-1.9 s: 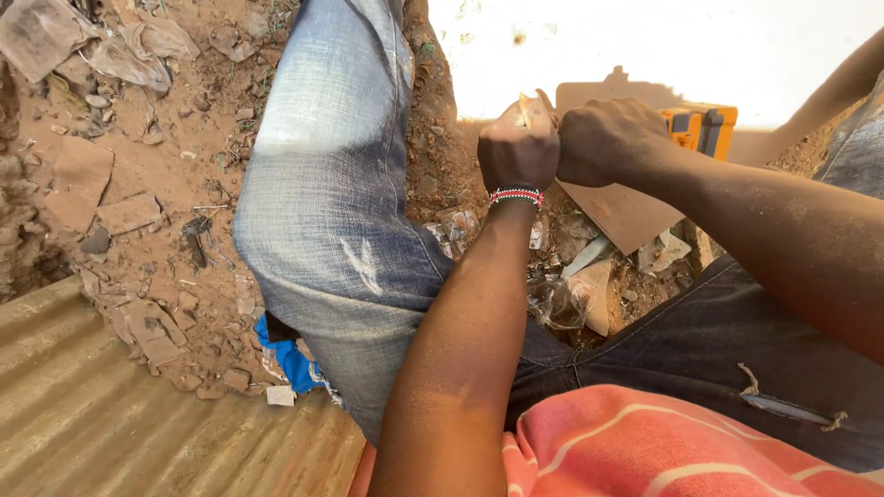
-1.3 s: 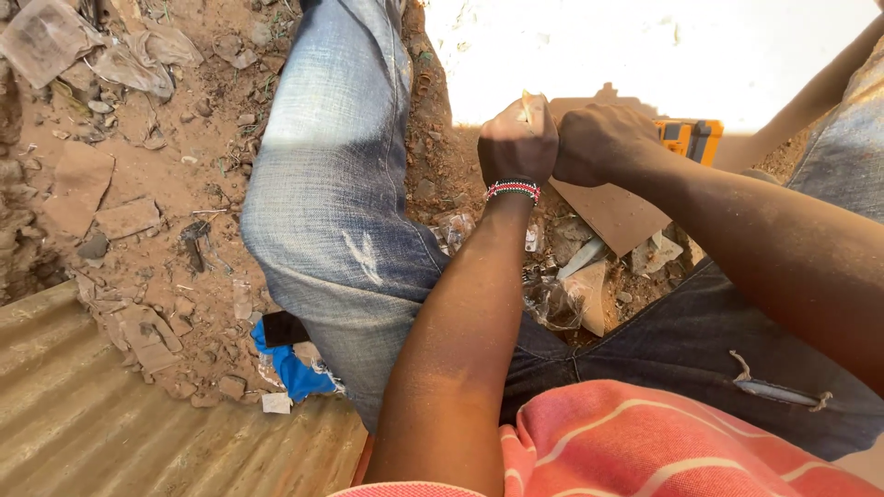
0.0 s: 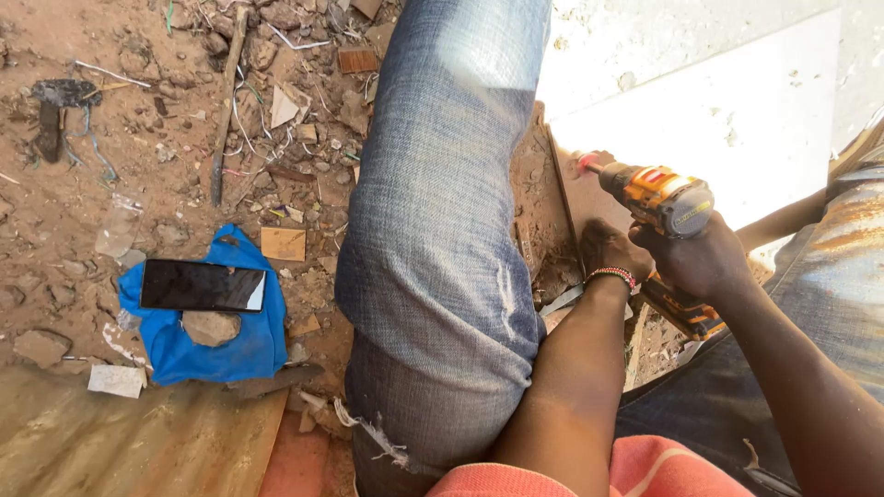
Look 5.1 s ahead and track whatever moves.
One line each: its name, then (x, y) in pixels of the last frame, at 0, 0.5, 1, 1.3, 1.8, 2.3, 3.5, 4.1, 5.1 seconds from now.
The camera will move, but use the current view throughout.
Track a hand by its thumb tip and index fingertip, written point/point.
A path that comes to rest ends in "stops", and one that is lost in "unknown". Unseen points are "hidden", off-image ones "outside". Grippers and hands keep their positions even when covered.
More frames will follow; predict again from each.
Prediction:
orange and black cordless drill: (670, 224) (652, 222) (641, 221) (643, 218) (627, 211) (627, 196) (621, 260) (579, 281) (547, 268)
white laminated board: (702, 146) (701, 142) (694, 135) (691, 134) (686, 135) (677, 135) (650, 216) stops
left hand: (637, 238)/(603, 228) (640, 255)/(615, 228) (630, 262)/(620, 233) (638, 257)/(589, 218) (626, 228)/(589, 221) (561, 218)/(569, 224) (638, 192)/(622, 215) (679, 219)/(646, 234) (662, 219)/(625, 224)
right hand: (638, 236)/(646, 229) (627, 233)/(634, 221) (619, 240)/(624, 220) (619, 234)/(625, 215) (616, 221)/(626, 222) (622, 216)/(629, 213) (568, 245)/(571, 250) (553, 235)/(523, 245) (513, 234)/(504, 240)

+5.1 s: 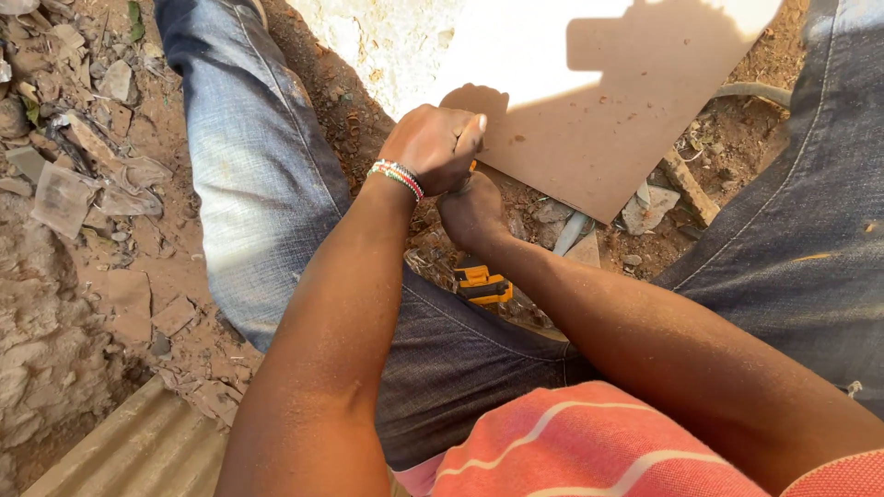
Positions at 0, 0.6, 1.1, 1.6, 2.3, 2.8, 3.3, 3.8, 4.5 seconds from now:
orange and black cordless drill: (470, 218) (475, 190) (470, 190) (472, 203) (471, 195) (468, 190) (464, 197) (463, 195) (452, 195)
left hand: (478, 118)/(452, 152) (453, 101)/(465, 139) (439, 111)/(456, 140) (466, 98)/(454, 135) (455, 104)/(456, 132) (455, 95)/(439, 125) (447, 101)/(453, 133) (458, 93)/(461, 138) (444, 80)/(446, 140)
right hand: (455, 207)/(456, 215) (452, 185)/(460, 196) (444, 193)/(464, 198) (448, 194)/(454, 195) (442, 180)/(449, 192) (440, 172)/(446, 191) (439, 194)/(445, 194) (431, 190)/(446, 187) (423, 187)/(434, 190)

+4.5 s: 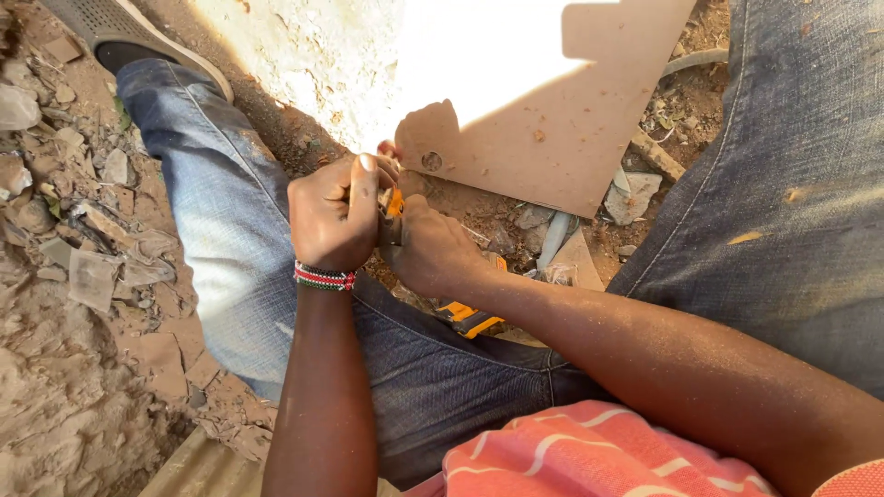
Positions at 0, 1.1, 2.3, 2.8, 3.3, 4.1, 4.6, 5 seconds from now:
orange and black cordless drill: (412, 246) (404, 236) (504, 189) (506, 181) (504, 180) (504, 180) (504, 180) (496, 181)
left hand: (364, 156)/(388, 202) (339, 142)/(355, 157) (455, 189)/(421, 160) (438, 172)/(432, 174) (432, 227)/(422, 229) (442, 204)/(427, 153) (430, 179)/(429, 177) (452, 257)/(428, 268)
right hand: (389, 239)/(404, 235) (407, 254)/(406, 202) (483, 208)/(495, 196) (483, 205)/(493, 198) (482, 201)/(491, 194) (477, 204)/(486, 186) (479, 205)/(487, 190) (470, 200)/(480, 200)

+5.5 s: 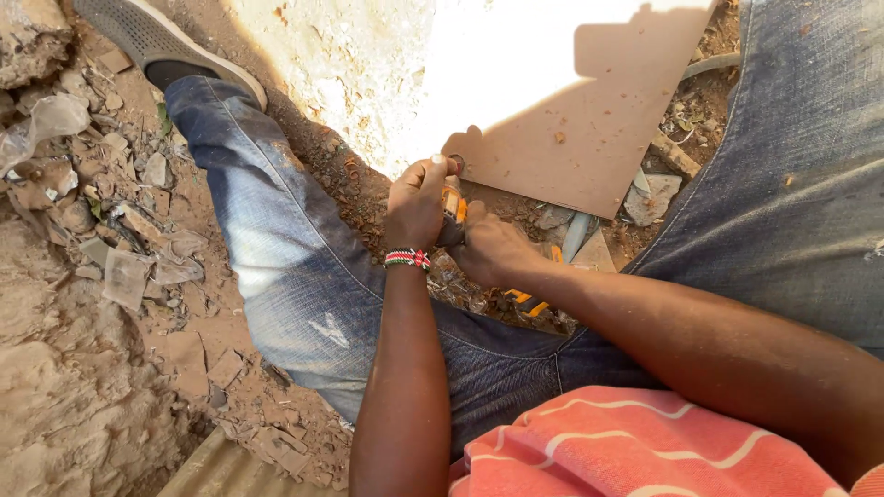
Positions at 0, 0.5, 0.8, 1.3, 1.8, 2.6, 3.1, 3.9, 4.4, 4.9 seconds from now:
orange and black cordless drill: (467, 235) (462, 234) (462, 236) (459, 246) (457, 242) (455, 245) (468, 231) (460, 241) (455, 247) (545, 135)
white laminated board: (564, 72) (564, 72) (564, 72) (564, 72) (564, 72) (564, 72) (564, 72) (564, 72) (564, 72) (585, 47)
left hand: (438, 158)/(454, 171) (424, 170)/(442, 180) (428, 157)/(447, 176) (420, 164)/(444, 186) (419, 164)/(443, 184) (423, 151)/(442, 181) (392, 167)/(424, 181) (409, 159)/(436, 181) (422, 147)/(437, 181) (438, 152)/(442, 148)
right hand: (459, 247)/(470, 232) (449, 252)/(467, 230) (439, 237)/(458, 233) (441, 251)/(445, 258) (439, 251)/(440, 252) (439, 242)/(433, 247) (442, 246)/(453, 252) (438, 244)/(442, 250) (431, 244)/(431, 244) (512, 149)/(514, 150)

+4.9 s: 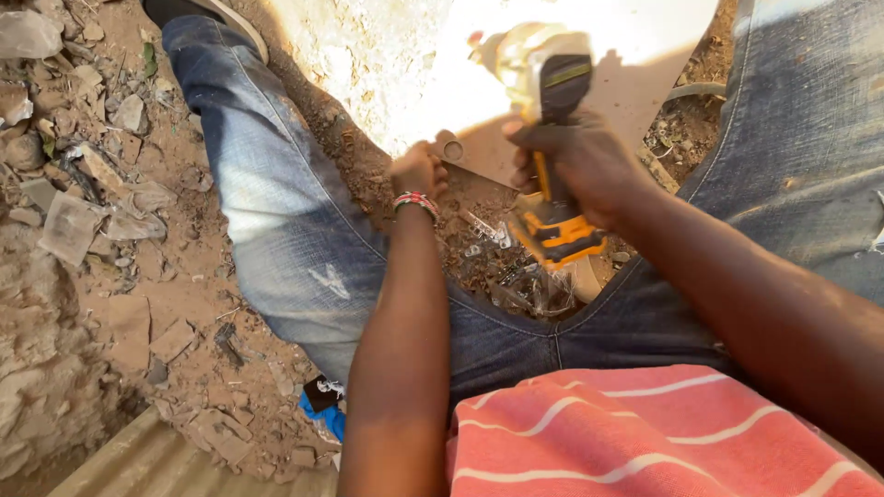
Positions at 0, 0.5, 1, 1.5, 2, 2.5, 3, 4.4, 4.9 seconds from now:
orange and black cordless drill: (550, 131) (662, 117) (576, 149) (575, 120) (538, 158) (565, 169) stops
white laminated board: (573, 69) (549, 77) (494, 49) (456, 52) (462, 46) stops
left hand: (424, 150)/(428, 148) (445, 162)/(445, 178) (437, 147)/(439, 153) (455, 145)/(465, 141) (477, 158)/(509, 160) (509, 156)/(526, 159) (510, 158)/(517, 162) (512, 162)/(527, 154) (510, 162)/(524, 156)
right hand: (517, 141)/(518, 143) (611, 142)/(605, 111) (562, 173)/(584, 166) (550, 162)/(575, 141) (532, 185)/(545, 178) (566, 187)/(544, 165) (579, 191)/(548, 162) (566, 189)/(542, 167) (568, 191)/(546, 164)

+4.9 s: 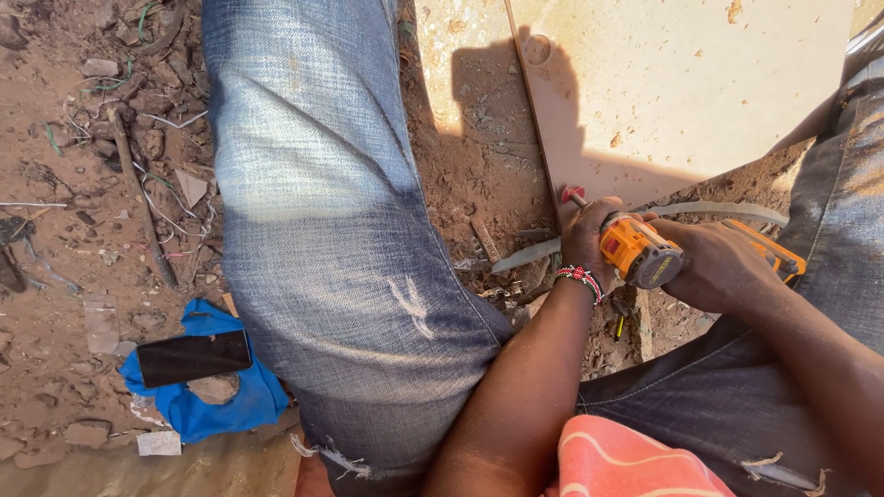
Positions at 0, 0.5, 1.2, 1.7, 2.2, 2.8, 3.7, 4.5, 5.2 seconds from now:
orange and black cordless drill: (660, 254) (654, 254) (654, 244) (660, 237) (689, 207) (683, 221) (681, 230) (656, 235) (655, 240)
left hand: (610, 203)/(612, 201) (603, 204)/(609, 198) (603, 192)/(578, 198) (598, 182)/(601, 197) (645, 160)/(640, 172) (630, 207)/(651, 197) (643, 206)/(660, 207) (495, 132)/(511, 117) (634, 207)/(634, 206)
right hand: (661, 274)/(638, 229) (660, 272)/(641, 242) (660, 262)/(649, 247) (664, 251)/(660, 244) (657, 222)/(654, 223) (659, 235)/(666, 240) (645, 244)/(664, 255) (650, 244)/(660, 258) (618, 255)/(631, 252)

